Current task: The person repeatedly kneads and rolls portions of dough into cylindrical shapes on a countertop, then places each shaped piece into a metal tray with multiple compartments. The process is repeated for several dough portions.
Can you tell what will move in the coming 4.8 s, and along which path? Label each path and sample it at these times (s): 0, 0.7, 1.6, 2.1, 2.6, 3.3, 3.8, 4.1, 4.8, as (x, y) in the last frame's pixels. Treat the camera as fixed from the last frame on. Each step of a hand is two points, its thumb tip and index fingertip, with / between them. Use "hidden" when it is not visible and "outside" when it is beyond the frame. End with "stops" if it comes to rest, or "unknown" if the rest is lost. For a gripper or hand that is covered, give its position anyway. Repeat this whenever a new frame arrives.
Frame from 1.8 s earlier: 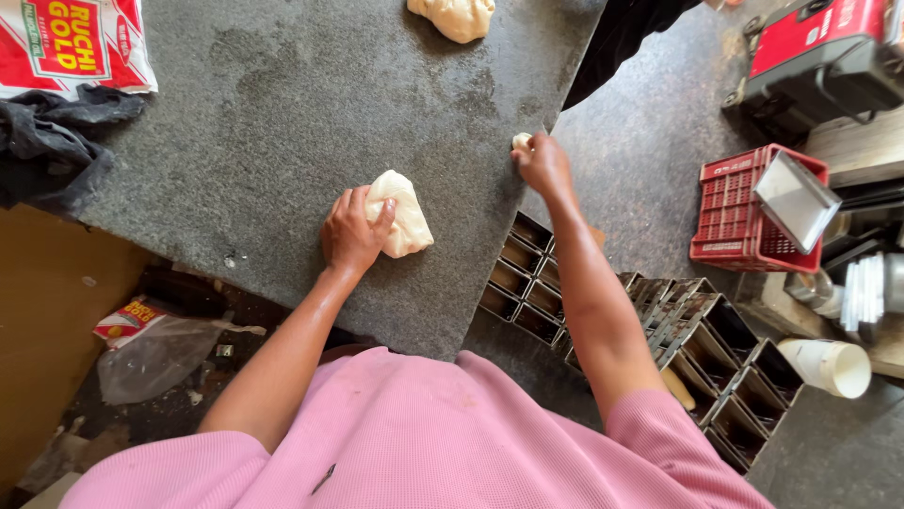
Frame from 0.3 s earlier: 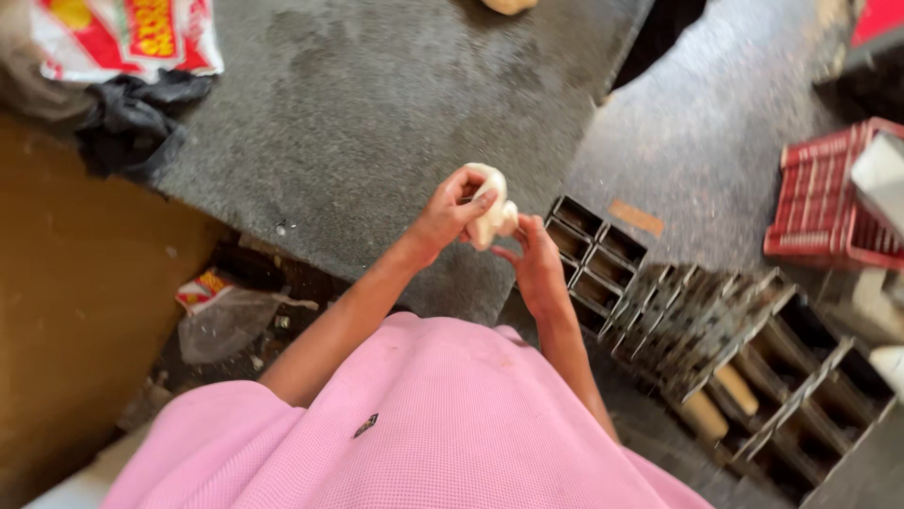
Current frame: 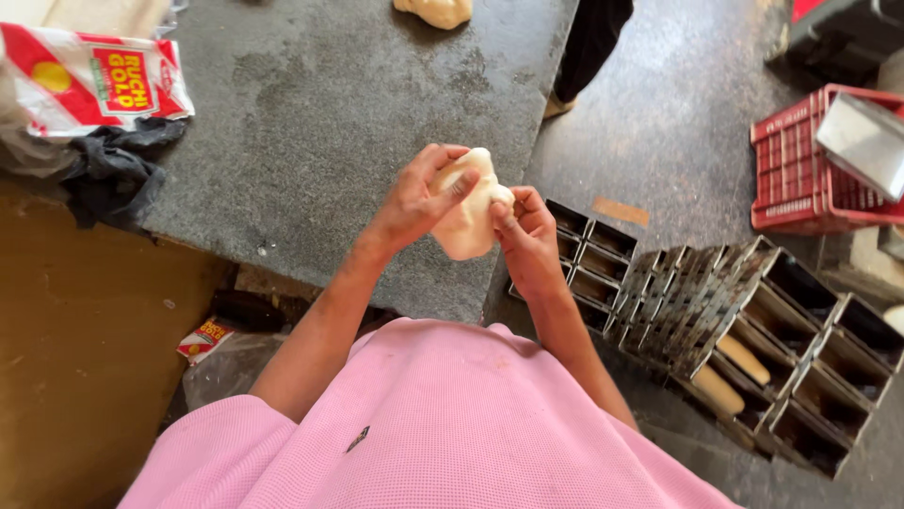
pale dough portion: (466, 206) (426, 213) (412, 174) (424, 156) (432, 192) (392, 147) (367, 119) (379, 162) (375, 191)
left hand: (466, 170)/(470, 156) (408, 172)/(417, 168) (370, 138)/(386, 146) (415, 140)/(405, 147) (375, 147)/(360, 143) (279, 198)/(257, 202) (273, 200)/(250, 202) (259, 194)/(235, 194) (334, 151)/(328, 144)
right hand: (501, 206)/(500, 192) (459, 185)/(437, 187) (416, 124)/(395, 143) (450, 113)/(400, 140) (436, 140)/(411, 149) (371, 103)/(381, 91) (332, 71)/(347, 60) (336, 151)/(351, 151) (377, 110)/(400, 149)

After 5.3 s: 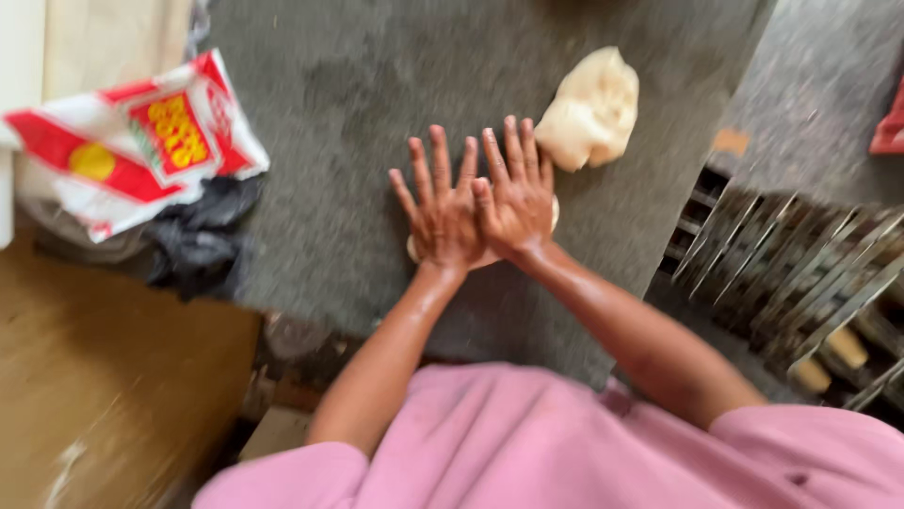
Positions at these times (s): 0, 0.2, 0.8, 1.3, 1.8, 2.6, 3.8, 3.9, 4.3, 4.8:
pale dough portion: (483, 233) (488, 231) (520, 219) (488, 244) (485, 230) (490, 214) (477, 211) (481, 225) (466, 182) (467, 171)
left hand: (484, 196)/(469, 155) (489, 169)/(476, 123) (469, 224)/(460, 228) (485, 281)/(480, 247) (513, 167)/(497, 134) (489, 244)/(485, 232) (478, 189)/(468, 146) (482, 238)/(488, 200) (473, 163)/(463, 119) (462, 108)/(442, 76)
right hand: (485, 197)/(498, 151) (487, 172)/(504, 130) (570, 206)/(575, 204) (491, 286)/(479, 262) (486, 184)/(511, 155) (491, 247)/(493, 226) (473, 189)/(483, 146) (471, 246)/(492, 195) (470, 174)/(487, 124) (493, 111)/(504, 93)

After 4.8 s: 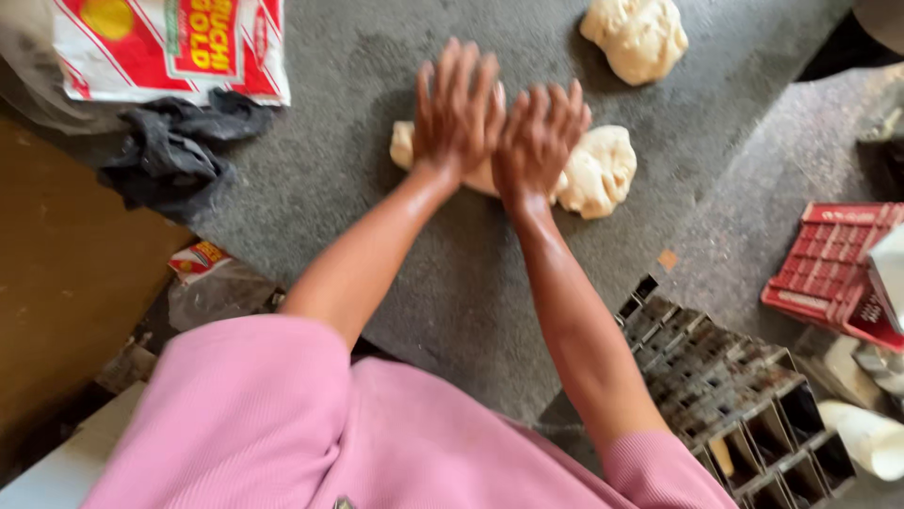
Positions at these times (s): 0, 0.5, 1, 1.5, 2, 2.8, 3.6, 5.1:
pale dough portion: (477, 163) (469, 171) (472, 154) (491, 185) (590, 343) (803, 467) (795, 436) (795, 436)
pale dough portion: (597, 171) (597, 171) (597, 171) (597, 171) (597, 171) hidden hidden (629, 204)
left hand: (494, 99)/(485, 65) (486, 127)/(480, 83) (484, 117)/(480, 73) (452, 209)/(451, 137) (575, 329)/(575, 301) (797, 472)/(823, 458) (673, 426)/(664, 398) (623, 215)/(620, 178)
right hand: (522, 110)/(535, 100) (496, 128)/(517, 101) (498, 111)/(521, 86) (525, 219)/(550, 180) (638, 400)/(637, 382) (822, 485)/(850, 508) (792, 422)/(792, 419) (671, 274)/(669, 262)

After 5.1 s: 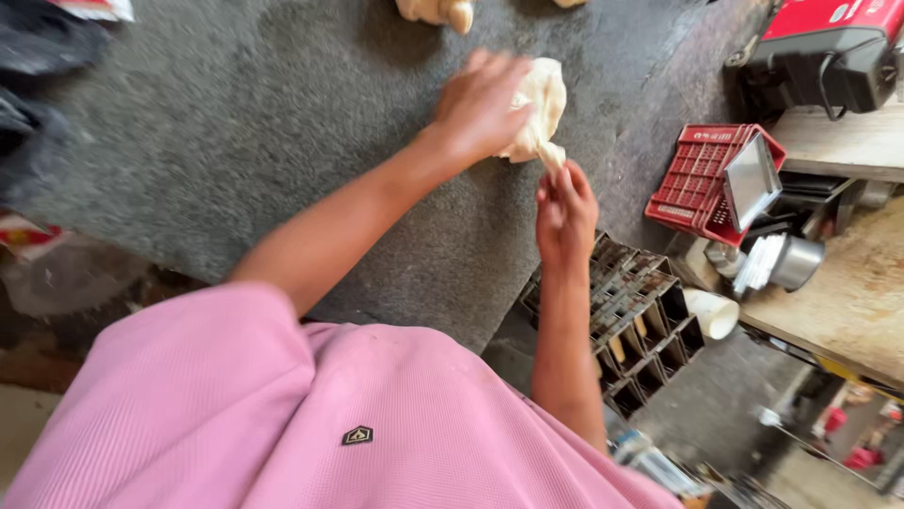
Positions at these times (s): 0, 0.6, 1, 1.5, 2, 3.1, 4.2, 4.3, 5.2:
pale dough portion: (534, 110) (561, 256) (525, 231) (559, 220) (431, 177) (389, 217) (431, 220) (426, 216) (404, 192)
left hand: (531, 109)/(529, 66) (576, 261)/(569, 234) (524, 203)/(507, 204) (555, 249)/(549, 211) (361, 164)/(337, 155) (398, 204)/(391, 155) (358, 174)/(325, 139) (356, 195)/(325, 157) (337, 172)/(317, 151)
right hand: (570, 176)/(569, 164) (583, 240)/(560, 216) (604, 214)/(540, 198) (588, 176)/(545, 165) (416, 215)/(431, 209) (381, 186)/(405, 142) (485, 175)/(482, 169) (476, 187)/(483, 171) (363, 185)/(366, 174)

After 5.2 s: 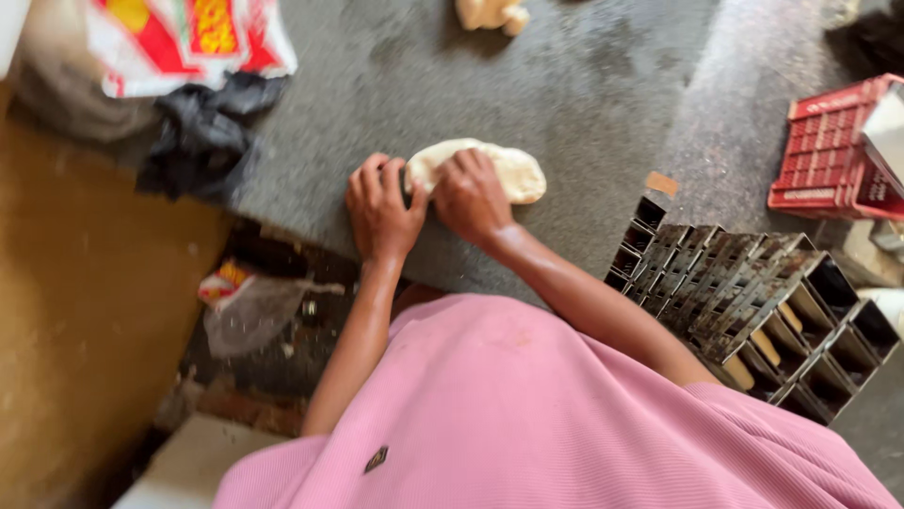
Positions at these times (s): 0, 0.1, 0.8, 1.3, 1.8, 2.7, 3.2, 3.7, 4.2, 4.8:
pale dough portion: (477, 170) (487, 168) (487, 217) stops
left hand: (418, 179)/(400, 165) (421, 176)/(403, 162) (425, 178)/(396, 165) (387, 166)/(376, 168) (375, 173)/(368, 174) (379, 323)/(330, 313) (322, 438)/(282, 446) outside outside outside
right hand: (440, 186)/(441, 176) (437, 188)/(443, 176) (490, 229)/(484, 219) (628, 277)/(625, 270) (611, 281)/(608, 273) (563, 181)/(545, 178) (413, 259)/(397, 279) (226, 384)/(231, 397) (166, 369)/(179, 369) (221, 485)/(221, 484)

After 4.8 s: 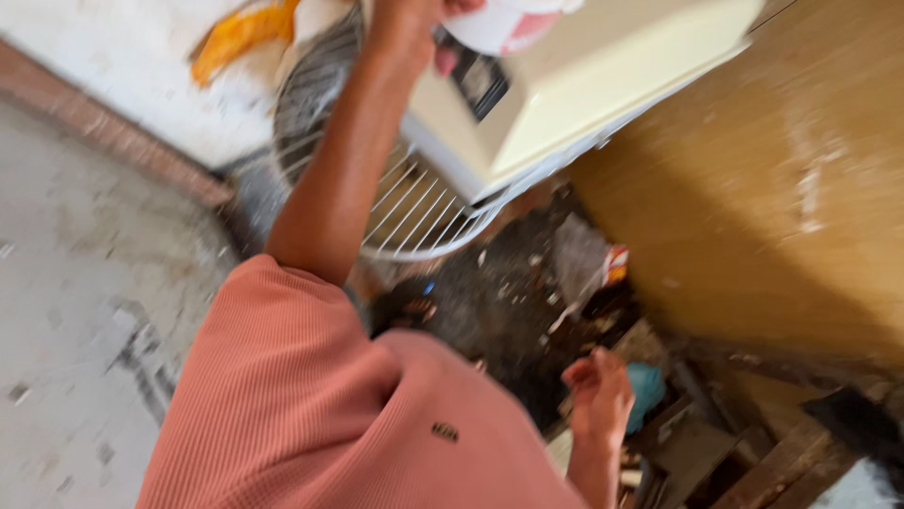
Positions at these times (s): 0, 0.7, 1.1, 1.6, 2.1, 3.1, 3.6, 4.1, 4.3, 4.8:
white plastic tub with red label: (506, 17) (347, 145) (349, 168) (344, 158) (332, 76) (452, 39) hidden hidden hidden hidden
left hand: outside (353, 135)/(324, 135) (352, 154)/(325, 161) (340, 146)/(314, 157) (288, 79)/(266, 89) (525, 159)/(521, 154) (710, 284)/(715, 279) outside outside outside
right hand: (604, 359)/(597, 355) (601, 332)/(593, 330) (591, 341)/(580, 339) (574, 321)/(565, 322) (550, 295)/(541, 298) (604, 443)/(604, 440) outside outside outside outside

